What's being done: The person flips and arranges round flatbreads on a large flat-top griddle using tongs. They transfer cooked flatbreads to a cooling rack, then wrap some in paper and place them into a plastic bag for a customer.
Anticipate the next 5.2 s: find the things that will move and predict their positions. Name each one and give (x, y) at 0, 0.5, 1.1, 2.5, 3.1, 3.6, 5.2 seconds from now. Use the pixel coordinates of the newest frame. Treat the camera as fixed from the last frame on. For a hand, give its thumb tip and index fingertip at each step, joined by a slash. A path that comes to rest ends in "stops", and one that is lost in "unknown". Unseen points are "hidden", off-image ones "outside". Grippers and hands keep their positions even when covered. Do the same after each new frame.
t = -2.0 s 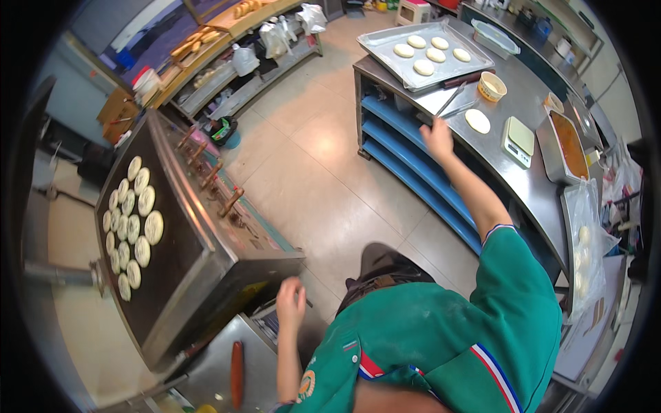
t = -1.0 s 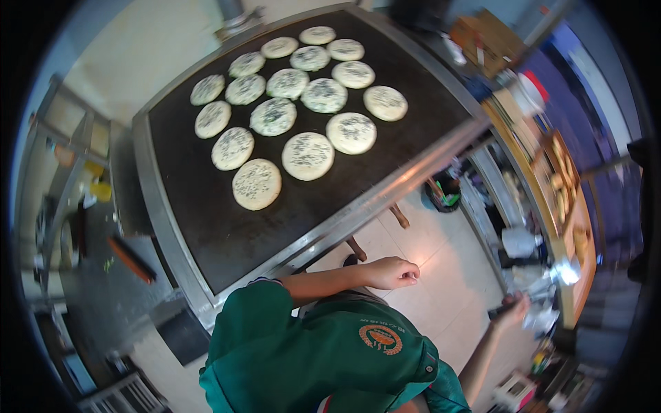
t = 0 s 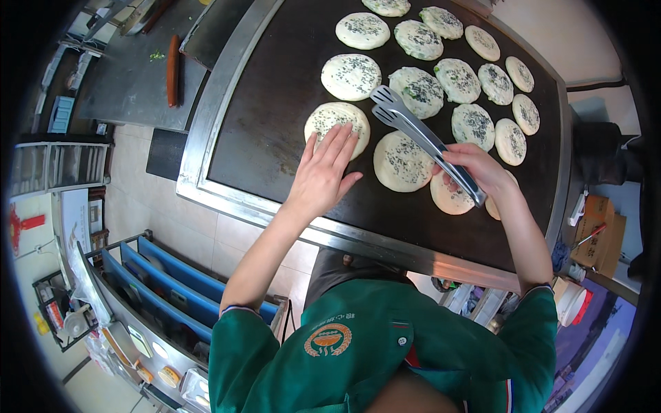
metal tongs: (426, 141) (426, 109) (372, 176) (436, 196) (503, 206) (525, 207) (539, 225)
round sesame flatbread: (337, 130) (355, 91) (360, 73) stops
round sesame flatbread: (452, 190) (452, 190) (452, 190) (452, 190) (452, 190) (462, 143) (469, 131)
round sesame flatbread: (351, 76) (405, 66) (337, 129) (333, 136) stops
round scallion sesame flatbread: (415, 92) (415, 92) (415, 92) (408, 151) (390, 148) stops
round scallion sesame flatbread: (472, 127) (472, 127) (472, 127) (472, 127) (472, 127) (513, 154) (451, 179)
round sesame flatbread: (510, 141) (510, 141) (510, 141) (510, 141) (510, 141) hidden (524, 187)
left hand: (355, 176)/(354, 136) (363, 114)/(369, 84) (291, 102)/(296, 87) (357, 108)/(356, 85) (418, 166)/(423, 135) (463, 168)/(474, 142) (520, 148)/(518, 122)
right hand: (445, 153)/(438, 162) (444, 148)/(434, 144) (403, 213)/(407, 179) (445, 234)/(460, 201) (507, 223)/(497, 222) (518, 233)/(509, 225) (526, 252)/(541, 231)

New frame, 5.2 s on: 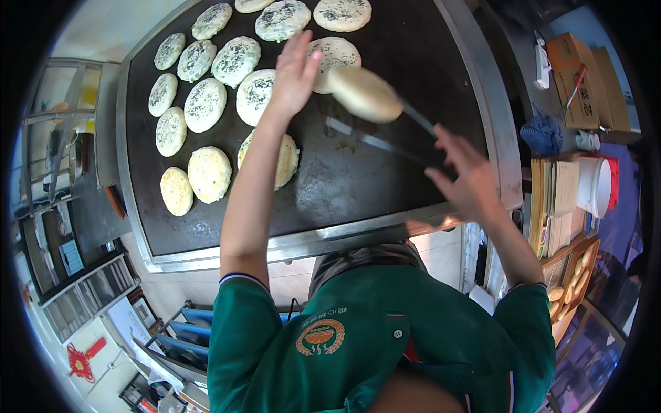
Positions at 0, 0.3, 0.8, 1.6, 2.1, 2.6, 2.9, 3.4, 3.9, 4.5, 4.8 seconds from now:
metal tongs: (393, 132) (402, 213) (490, 302) (538, 294) (534, 312) (539, 309) (516, 313) (465, 238) (446, 110) (376, 20) (419, 15)
round sesame flatbread: (365, 94) (353, 126) stops
round sesame flatbread: (342, 13) (342, 13) (342, 13) (342, 13) (342, 13) (342, 13) (342, 13) (342, 13) (342, 13) outside (338, 11)
left hand: (327, 58)/(313, 33) (345, 141)/(349, 102) (457, 352)/(484, 343) (539, 298)/(539, 290) (543, 304)/(541, 301) (540, 317)/(538, 308) (524, 334)/(525, 314) (455, 319)/(460, 311) (323, 297)/(316, 290) (260, 288)/(260, 291) (264, 290)/(265, 292)
right hand: (438, 169)/(441, 128) (419, 266)/(436, 231) (465, 313)/(482, 299) (576, 345)/(577, 343) (609, 331)/(610, 332) unknown

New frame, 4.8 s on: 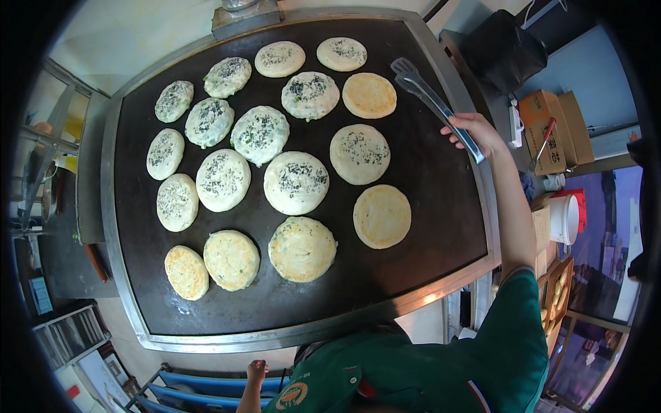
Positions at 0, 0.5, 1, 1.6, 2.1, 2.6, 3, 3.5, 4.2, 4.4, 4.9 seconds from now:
metal tongs: (436, 105) (384, 49) (365, 69) (312, 82) (337, 133) (323, 108) (288, 37) (313, 25) (291, 93) (264, 89) (257, 89)
round scallion sesame flatbread: (227, 76) (227, 76) (227, 76) (227, 76) (227, 76) (227, 76) (227, 76) (227, 76) (227, 76) (226, 75) (250, 59)
round sesame flatbread: (342, 54) (358, 26) (353, 49) stops
left hand: (264, 361)/(265, 363) (287, 382)/(284, 380) (275, 371)/(276, 372) (249, 369)/(251, 370) (249, 365)/(251, 368) (251, 372)/(257, 372) (257, 366)/(262, 364) (270, 371)/(274, 371) (280, 380)/(284, 380) (282, 385)/(285, 385) (275, 384)/(276, 388)
right hand: (446, 117)/(442, 118) (399, 72)/(401, 61) (370, 69)/(374, 79) (344, 112)/(348, 96) (345, 139)/(341, 149) (347, 144)/(355, 123) (311, 52)/(316, 46) (333, 36)/(338, 32) (304, 86)/(307, 98) (265, 85)/(268, 94) (275, 101)/(280, 98)

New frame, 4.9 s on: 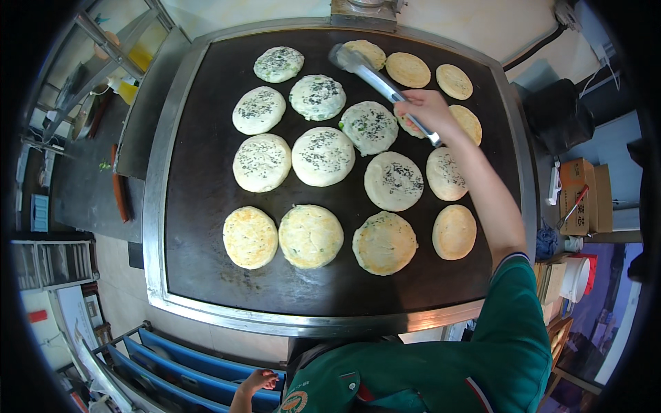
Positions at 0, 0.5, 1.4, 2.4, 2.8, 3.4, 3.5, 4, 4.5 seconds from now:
metal tongs: (380, 86) (323, 66) (372, 133) (332, 127) (282, 99) (305, 183) (300, 174) (386, 235) (360, 190)
round sesame flatbread: (261, 162) (261, 162) (261, 162) (261, 162) (261, 162) (273, 154) (276, 140) (276, 140) (275, 146)
round sesame flatbread: (258, 109) (258, 109) (258, 109) (258, 109) (254, 72) (250, 100) (250, 100) (271, 96) (252, 102)
left hand: (277, 375)/(277, 379) (246, 363)/(246, 368) (239, 337)/(239, 343) (242, 345)/(242, 349) (243, 352)/(245, 356) (240, 356)/(238, 357) (224, 357)/(224, 355) (261, 80)/(253, 72) (283, 130)/(281, 115)
right hand: (396, 103)/(396, 102) (328, 68)/(330, 75) (391, 128)/(390, 147) (347, 133)/(348, 140) (308, 126)/(312, 108) (322, 195)/(323, 197) (314, 193)/(318, 185) (396, 271)/(395, 255) (372, 220)/(372, 209)

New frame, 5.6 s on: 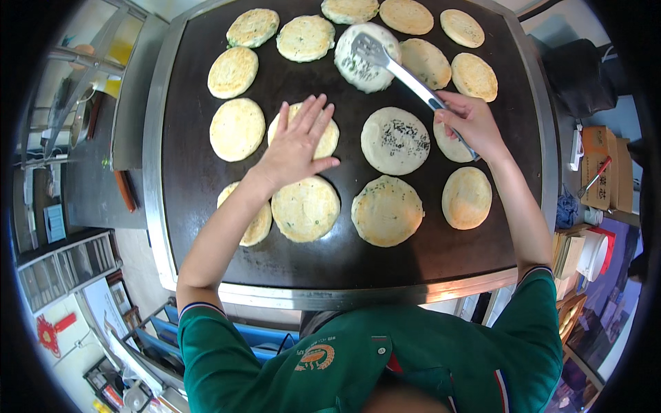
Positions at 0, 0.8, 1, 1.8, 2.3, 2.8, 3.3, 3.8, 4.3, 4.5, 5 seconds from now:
metal tongs: (413, 86) (431, 176) (443, 160) (493, 164) (518, 181) (543, 302) (525, 294) (539, 313) (543, 341) (534, 360) (526, 380)
round sesame flatbread: (395, 140) (392, 133) (423, 110) (401, 132) (401, 132) (401, 132) hidden hidden hidden hidden hidden
round sesame flatbread: (453, 138) (453, 138) (453, 138) (461, 119) (460, 126) (460, 126) hidden hidden hidden hidden hidden
round scallion sesame flatbread: (368, 57) (351, 75) (351, 75) (351, 75) (351, 75) (351, 75) hidden hidden hidden hidden hidden
left hand: (334, 158)/(330, 106) (297, 113)/(277, 82) (252, 115)/(233, 92) (229, 58)/(214, 59) (331, 91)/(309, 59) (438, 173)/(446, 157) (452, 332)/(462, 318) (519, 352)/(534, 346) (526, 369)/(531, 372) (553, 328)/(559, 325) (541, 310)/(554, 302)
right hand: (436, 113)/(430, 96) (451, 199)/(442, 196) (455, 207)/(467, 178) (506, 186)/(500, 176) (515, 233)/(529, 213) (522, 323)/(533, 320) (521, 307)/(528, 301) (528, 334)/(533, 326) (532, 357)/(532, 353) (524, 372)/(526, 372) (522, 386)/(519, 383)

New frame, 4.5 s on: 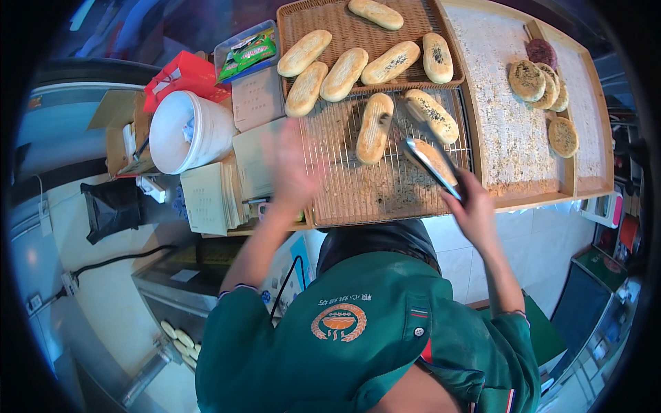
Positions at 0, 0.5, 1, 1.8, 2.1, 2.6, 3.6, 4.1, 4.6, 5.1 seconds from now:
metal tongs: (426, 153) (495, 138) (469, 88) (411, 207) (371, 201) (382, 192) (402, 214) (384, 227) (381, 261) (367, 336)
oblong baked bread with black sesame: (437, 58) (437, 58) (431, 55) (323, 157) stops
left hand: (319, 159)/(306, 147) (312, 173)/(286, 157) (316, 180)/(288, 169) (386, 227)/(371, 190) (451, 271)/(465, 237) (356, 217)/(340, 195) (280, 188)/(259, 184) (281, 188)/(261, 182) (326, 310)/(312, 305) (362, 360)/(350, 362)
right hand: (444, 194)/(457, 172) (506, 166)/(496, 167) (478, 93)/(472, 100) (434, 234)/(430, 221) (417, 234)/(410, 210) (417, 227)/(420, 195) (433, 241)/(430, 222) (421, 253)/(415, 233) (413, 283)/(404, 264) (391, 340)/(382, 328)

